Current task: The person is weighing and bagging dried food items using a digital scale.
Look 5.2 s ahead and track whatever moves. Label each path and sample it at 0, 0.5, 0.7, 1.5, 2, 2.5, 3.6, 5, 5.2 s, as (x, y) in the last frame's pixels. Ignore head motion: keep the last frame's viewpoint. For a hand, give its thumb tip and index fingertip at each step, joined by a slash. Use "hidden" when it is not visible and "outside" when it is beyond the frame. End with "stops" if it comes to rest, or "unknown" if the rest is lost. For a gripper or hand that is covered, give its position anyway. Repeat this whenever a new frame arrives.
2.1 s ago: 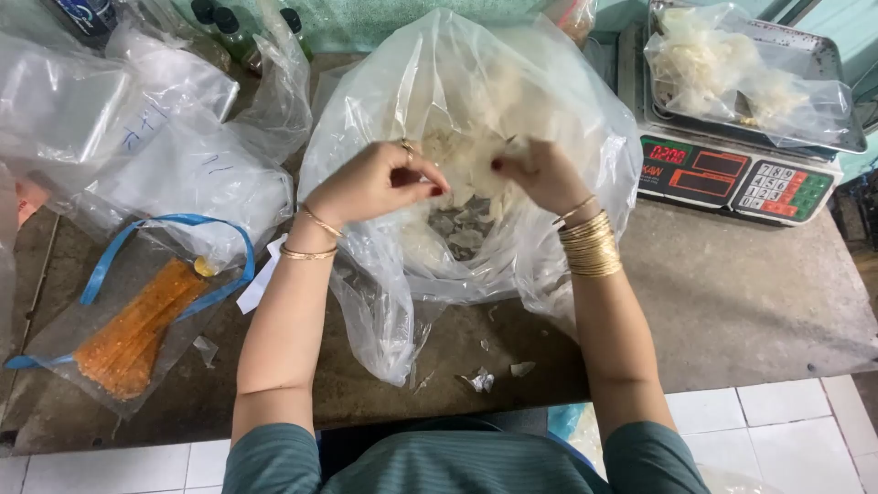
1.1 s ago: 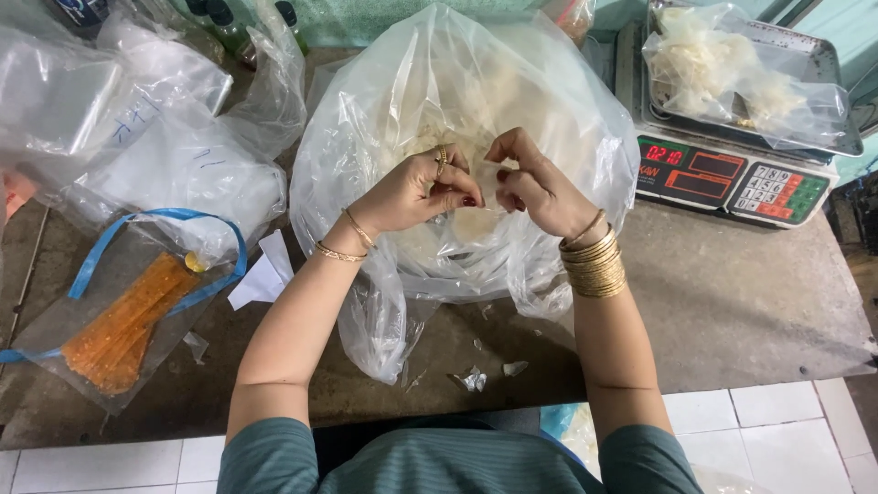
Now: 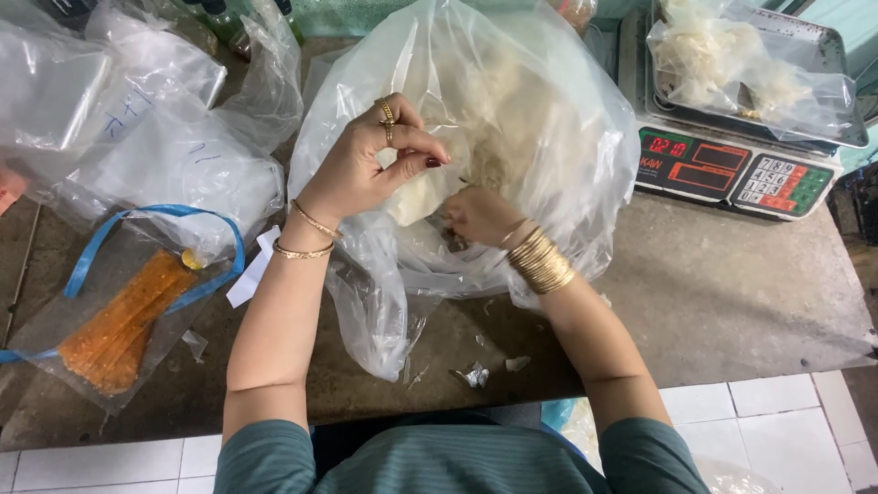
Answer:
small clear plastic bag: (420, 192) (464, 212) (468, 218) (677, 138) (774, 101) (799, 87) stops
small clear plastic bag: hidden hidden hidden hidden hidden (368, 224) (442, 290) (440, 163) (434, 194)
handful of pale dried food pieces: hidden hidden hidden hidden hidden hidden hidden (486, 179) (496, 161)
left hand: (439, 158)/(448, 158) (472, 188)/(481, 187) (482, 198)/(494, 197) (251, 191)/(266, 192) (234, 203)/(229, 208) (373, 186)/(380, 178) (439, 267)/(424, 270) (430, 147)/(445, 147) (427, 168)/(437, 163)
right hand: (450, 225)/(453, 220) (480, 176)/(498, 156) (493, 193)/(491, 158) unknown

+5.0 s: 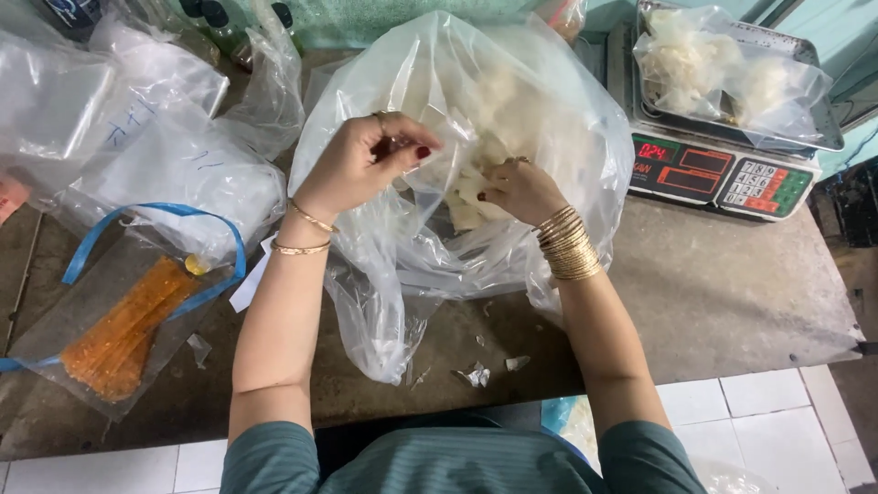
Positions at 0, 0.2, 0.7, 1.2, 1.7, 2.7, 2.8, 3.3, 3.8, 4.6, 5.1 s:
small clear plastic bag: (439, 167) (432, 198) (450, 210) (460, 214) (464, 223) (452, 220) (450, 220) (449, 215) (450, 217) (468, 221) (592, 178)
handful of pale dried food pieces: (480, 185) (490, 167) (493, 139) (475, 151) hidden hidden hidden hidden hidden hidden hidden
left hand: (429, 152)/(443, 151) (425, 173)/(435, 168) (465, 179)/(473, 170) (460, 184)/(470, 181) (464, 202)/(472, 203) (460, 198)/(468, 194) (461, 198)/(468, 195) (455, 188)/(462, 183) (446, 193)/(448, 191) (368, 162)/(366, 124) (237, 200)/(231, 194)
right hand: (478, 198)/(488, 185) (505, 161)/(518, 142) (489, 139)/(506, 129) (472, 172)/(471, 155) (492, 186)/(470, 167) (474, 181)/(474, 172) (473, 179)/(480, 172) (518, 149)/(493, 138) (498, 158)/(495, 139) (519, 200)/(522, 198) (823, 87)/(820, 91)

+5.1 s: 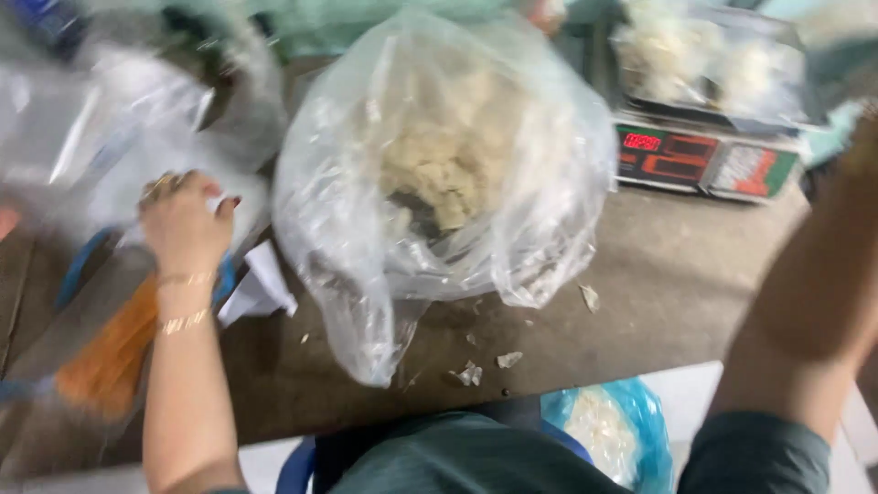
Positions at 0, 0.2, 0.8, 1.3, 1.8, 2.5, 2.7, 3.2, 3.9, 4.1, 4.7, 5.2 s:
small clear plastic bag: (569, 158) (618, 138) (768, 76) (768, 76) (768, 76) hidden hidden hidden hidden hidden hidden hidden
small clear plastic bag: hidden hidden (225, 199) (340, 232) (424, 244) (365, 236) (341, 220) (347, 208) (365, 206) (369, 206) (385, 208) (392, 207)
pinch of pale dried food pieces: hidden hidden hidden hidden hidden (454, 218) (446, 211) (510, 152) (771, 83) (742, 68) hidden hidden
left hand: (228, 206)/(221, 200) (239, 222)/(229, 210) (216, 209)/(215, 210) (333, 205)/(336, 196) (427, 215)/(431, 209) (340, 208)/(337, 206) (320, 178)/(322, 177) (329, 170)/(330, 174) (345, 174)/(346, 173) (347, 172)/(349, 173) (374, 169)/(382, 165) (381, 159)/(390, 154)
right hand: (807, 54)/(804, 58) (763, 59)/(753, 61) (607, 104)/(600, 100) (376, 231)/(378, 176) (456, 211)/(455, 199) (453, 231)/(443, 208) (453, 207)/(447, 207) (535, 147)/(531, 138) (798, 70)/(806, 75) (768, 60)/(772, 65) (562, 141)/(551, 138) (429, 231)/(414, 208)

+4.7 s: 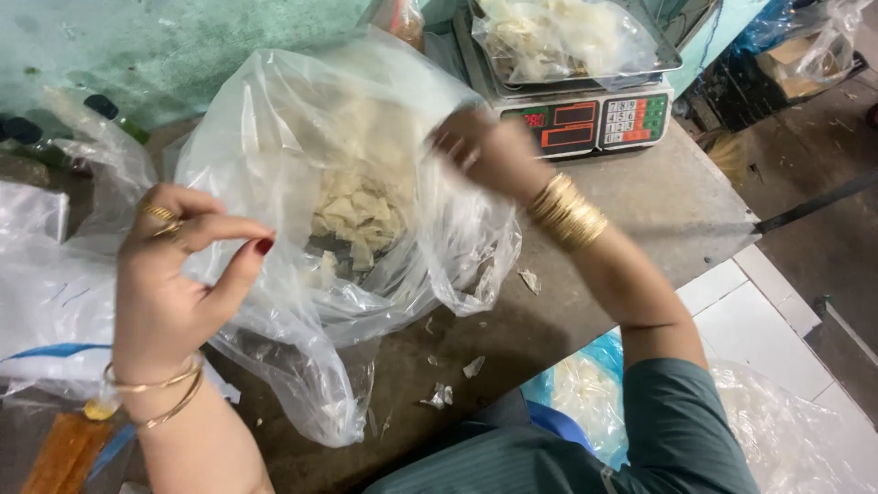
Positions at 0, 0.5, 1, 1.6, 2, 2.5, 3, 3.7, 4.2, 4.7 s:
small clear plastic bag: (281, 274) (288, 272) (295, 270) (359, 273) (338, 248) (371, 263) (374, 267) (325, 256) (309, 258) (327, 260)
handful of pale dried food pieces: hidden (323, 236) (342, 201) (370, 148) (330, 182) (361, 223) hidden hidden hidden hidden
left hand: (255, 239)/(262, 232) (259, 227)/(267, 219) (281, 227)/(286, 220) (357, 249)/(365, 244) (330, 216)/(336, 211) (363, 236)/(367, 238) (371, 244)/(373, 248) (322, 224)/(328, 221) (297, 230)/(308, 232) (315, 239)/(316, 237)
right hand: (450, 147)/(438, 147) (355, 265)/(332, 247) (333, 260)/(311, 245) (369, 145)/(361, 131) (330, 191)/(331, 192) (334, 168)/(343, 200) (360, 148)/(359, 196) (340, 213)/(332, 207) (342, 199)/(328, 190) (338, 191)/(335, 191)

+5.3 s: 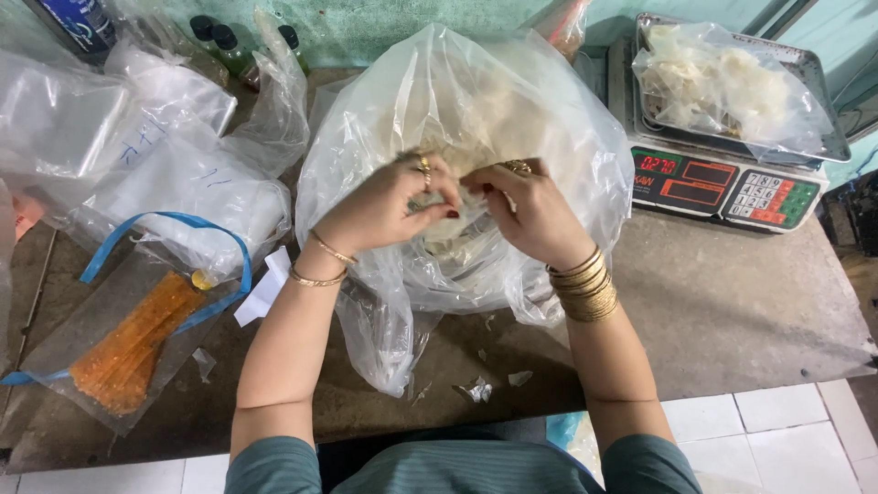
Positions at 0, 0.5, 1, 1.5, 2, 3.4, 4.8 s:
small clear plastic bag: (450, 231) (414, 188) (416, 180) (443, 182) (459, 229) hidden (732, 110)
left hand: (456, 211)/(454, 209) (400, 157)/(402, 160) (411, 159)/(412, 159) (423, 168)/(425, 168) (462, 201)/(466, 200) (259, 224)/(234, 219) (332, 208)/(342, 204)
right hand: (482, 199)/(469, 192) (463, 223)/(453, 211) (442, 217)/(438, 215) (452, 219)/(447, 202) (466, 210)/(463, 185) unknown

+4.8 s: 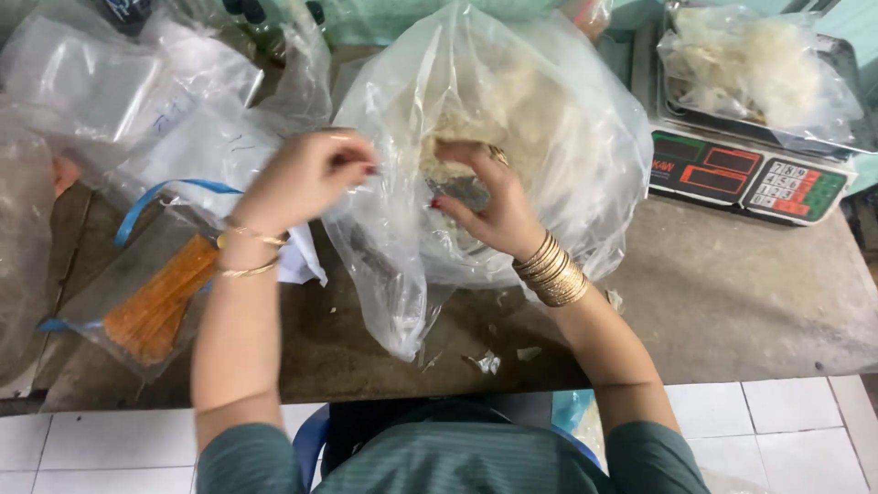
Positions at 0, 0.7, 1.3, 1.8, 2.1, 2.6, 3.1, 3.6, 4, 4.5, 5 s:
large clear plastic bag of dried food: (487, 158) (487, 158) (491, 170) (492, 149) (505, 149) (504, 159) stops
small clear plastic bag: (384, 206) (450, 241) (371, 170) (354, 162) (344, 154) (456, 223) (418, 194) (503, 192) (457, 164) (464, 174) (483, 191)
handful of pale dried food pieces: hidden hidden hidden hidden hidden hidden hidden hidden (514, 185) (521, 158) (506, 147)
left hand: (363, 173)/(373, 170) (452, 204)/(440, 212) (367, 114)/(366, 121) (335, 105)/(338, 111) (326, 96)/(327, 105) (458, 214)/(453, 215) (410, 170)/(404, 182) (510, 166)/(514, 168) (456, 128)/(460, 128) (465, 143)/(479, 144) (498, 162)/(510, 158)
right hand: (434, 200)/(437, 155) (467, 224)/(479, 226) (516, 240)/(515, 235) (507, 221)/(503, 216) (552, 219)/(527, 197) (503, 259)/(485, 259) (421, 196)/(411, 192) (523, 229)/(517, 209) (487, 217)/(485, 190) (526, 162)/(532, 135) (499, 160)/(509, 135)

